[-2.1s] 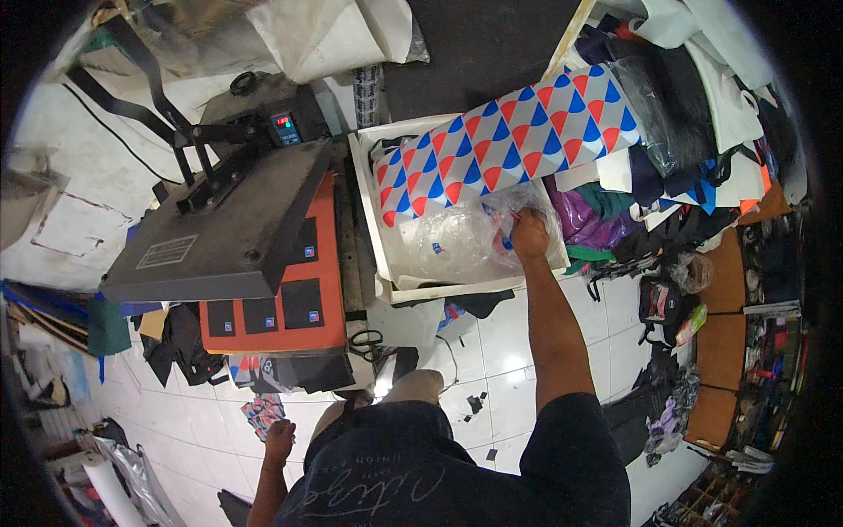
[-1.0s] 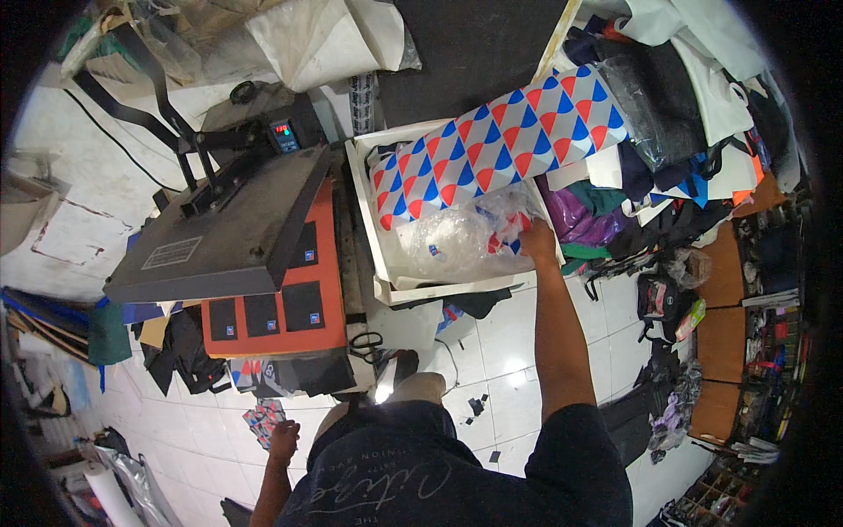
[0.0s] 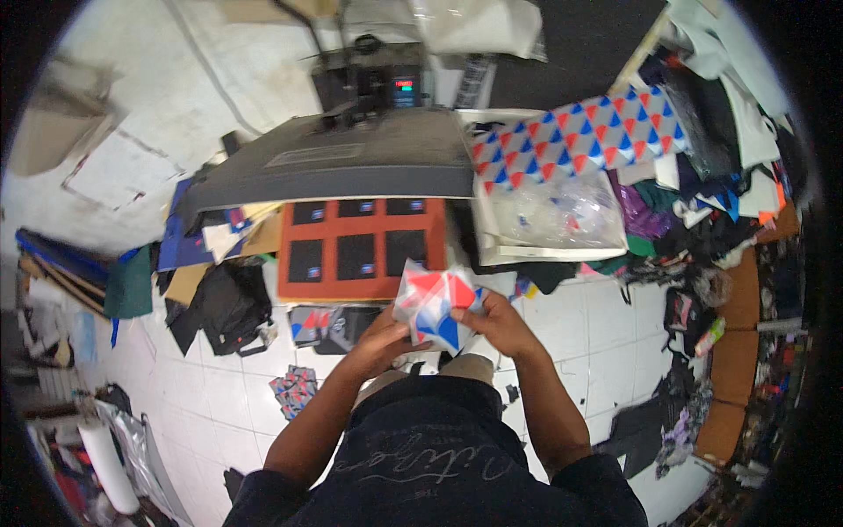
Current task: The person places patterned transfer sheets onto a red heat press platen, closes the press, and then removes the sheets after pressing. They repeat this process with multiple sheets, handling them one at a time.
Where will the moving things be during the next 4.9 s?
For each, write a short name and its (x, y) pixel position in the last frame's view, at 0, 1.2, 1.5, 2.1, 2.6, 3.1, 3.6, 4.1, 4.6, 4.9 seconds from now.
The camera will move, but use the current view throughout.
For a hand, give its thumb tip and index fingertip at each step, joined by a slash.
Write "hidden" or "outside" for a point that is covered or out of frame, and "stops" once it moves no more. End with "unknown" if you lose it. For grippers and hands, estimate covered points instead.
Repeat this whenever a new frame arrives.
stack of red-blue transfer sheets: (435, 304) (310, 328) (307, 331) (296, 324) (278, 318) (269, 347) (275, 348) stops
red-blue transfer sheet: hidden hidden hidden (321, 312) (310, 305) (324, 256) stops
left hand: (403, 321)/(420, 305) (301, 337)/(304, 329) (299, 343)/(305, 336) (290, 333)/(290, 323) (277, 325)/(277, 317) (270, 355)/(273, 352) (275, 358)/(277, 355) stops
right hand: (458, 313)/(454, 303) (341, 322)/(347, 323) (333, 327)/(342, 330) (323, 314)/(335, 308) (325, 285)/(332, 282) (336, 238)/(344, 230) (331, 274)/(341, 249) stops

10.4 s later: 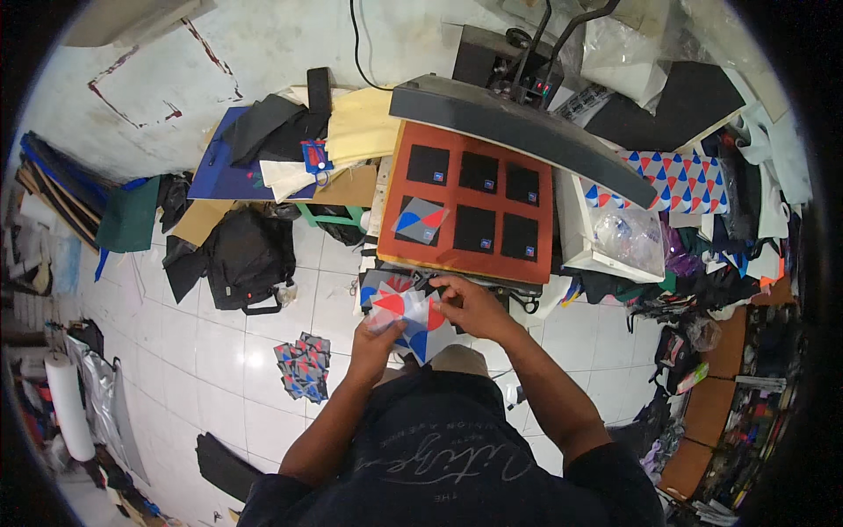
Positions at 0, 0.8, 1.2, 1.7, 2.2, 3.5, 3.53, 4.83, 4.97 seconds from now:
stack of red-blue transfer sheets: (411, 318) (390, 318) (381, 318) (384, 319) (386, 325) (385, 322) (385, 322) (376, 324) (377, 324)
left hand: (405, 322)/(402, 310) (394, 324)/(393, 321) (386, 327)/(382, 320) (387, 327)/(381, 321) (389, 331)/(384, 323) (390, 328)/(383, 320) (390, 328)/(384, 320) (381, 334)/(377, 328) (382, 331)/(379, 325)
right hand: (437, 307)/(437, 287) (493, 217)/(496, 218) (496, 220)/(508, 215) (480, 241)/(492, 221) (481, 246)/(493, 224) (478, 243)/(490, 223) (478, 243)/(490, 223) (503, 260)/(511, 258) (496, 296)/(503, 290)

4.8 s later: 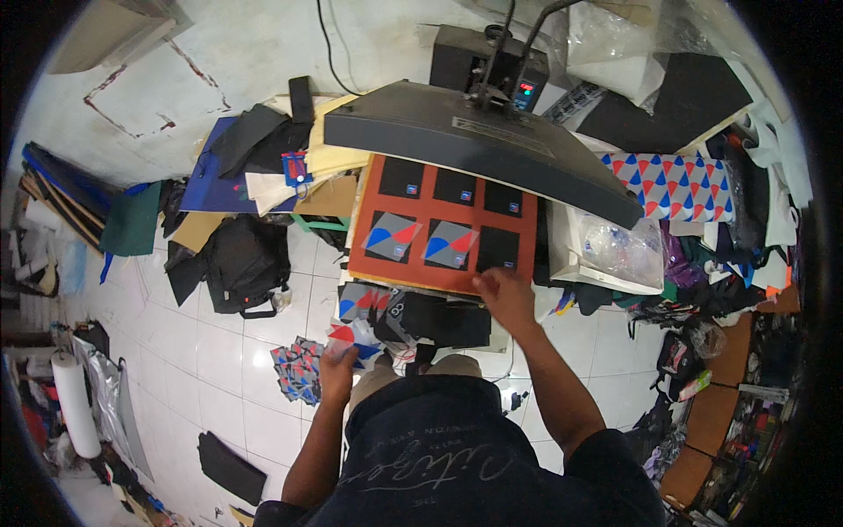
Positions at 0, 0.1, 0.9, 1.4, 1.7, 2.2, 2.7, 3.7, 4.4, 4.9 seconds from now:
stack of red-blue transfer sheets: (353, 341) (353, 342) (405, 325) (409, 327) (410, 328) (413, 322) (419, 329) (388, 342) stops
red-blue transfer sheet: hidden hidden hidden hidden hidden (432, 315) (441, 325) (495, 248) stops
left hand: (357, 352)/(354, 345) (357, 350)/(355, 343) (399, 326)/(400, 315) (401, 330)/(400, 320) (399, 330)/(396, 319) (411, 332)/(406, 319) (413, 329)/(410, 314) (384, 339)/(379, 331) (385, 342)/(382, 335) (387, 343)/(385, 336)
right hand: (479, 282)/(488, 279) (471, 318)/(480, 312) (428, 331)/(431, 324) (439, 332)/(442, 315) (445, 323)/(447, 312) (441, 329)/(446, 330) (459, 303)/(460, 300) (527, 235)/(537, 230) (501, 271)/(516, 251) (500, 273)/(515, 253)

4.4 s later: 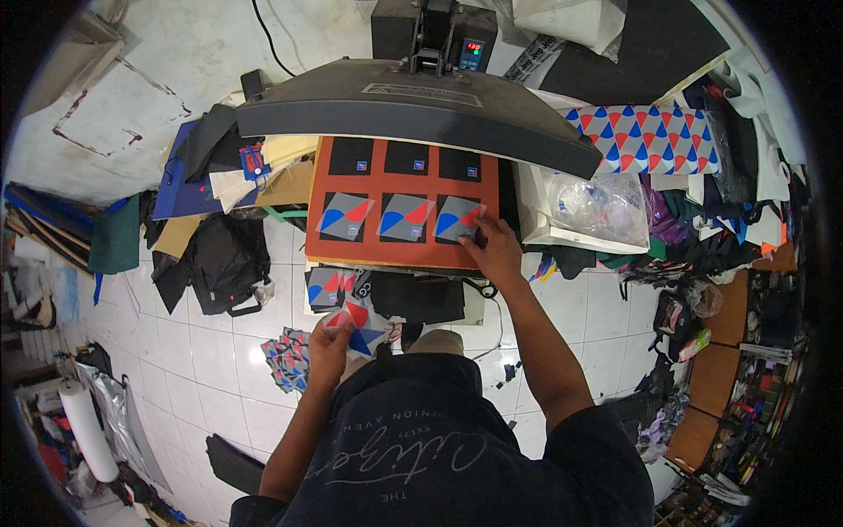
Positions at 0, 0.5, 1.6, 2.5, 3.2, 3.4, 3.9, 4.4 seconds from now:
stack of red-blue transfer sheets: (358, 327) (356, 327) (358, 329) (361, 327) (360, 326) (359, 328) (358, 329) (364, 304)
left hand: (351, 325)/(348, 318) (352, 326)/(351, 318) (354, 329)/(350, 319) (355, 326)/(353, 320) (355, 327)/(353, 319) (354, 328)/(351, 320) (352, 328)/(349, 321) (357, 306)/(355, 296)
right hand: (465, 241)/(480, 218) (463, 242)/(478, 220) (467, 237)/(479, 217) (467, 238)/(483, 220) (467, 238)/(481, 221) (467, 241)/(482, 224) (467, 238)/(482, 221) (415, 292)/(426, 269)

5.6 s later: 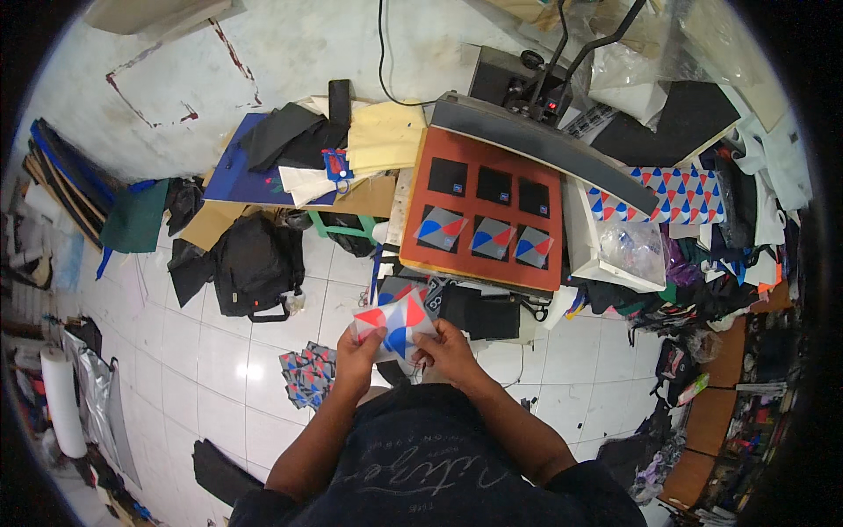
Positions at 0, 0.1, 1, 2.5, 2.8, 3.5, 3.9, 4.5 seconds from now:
stack of red-blue transfer sheets: (393, 325) (393, 326) (405, 287) (335, 307) stops
red-blue transfer sheet: hidden hidden (426, 281) (448, 183) stops
left hand: (384, 331)/(382, 319) (384, 327)/(382, 315) (404, 292)/(401, 281) (333, 307)/(331, 305) stops
right hand: (417, 336)/(419, 334) (420, 331)/(420, 330) (449, 261)/(451, 261) (455, 194)/(474, 177) stops

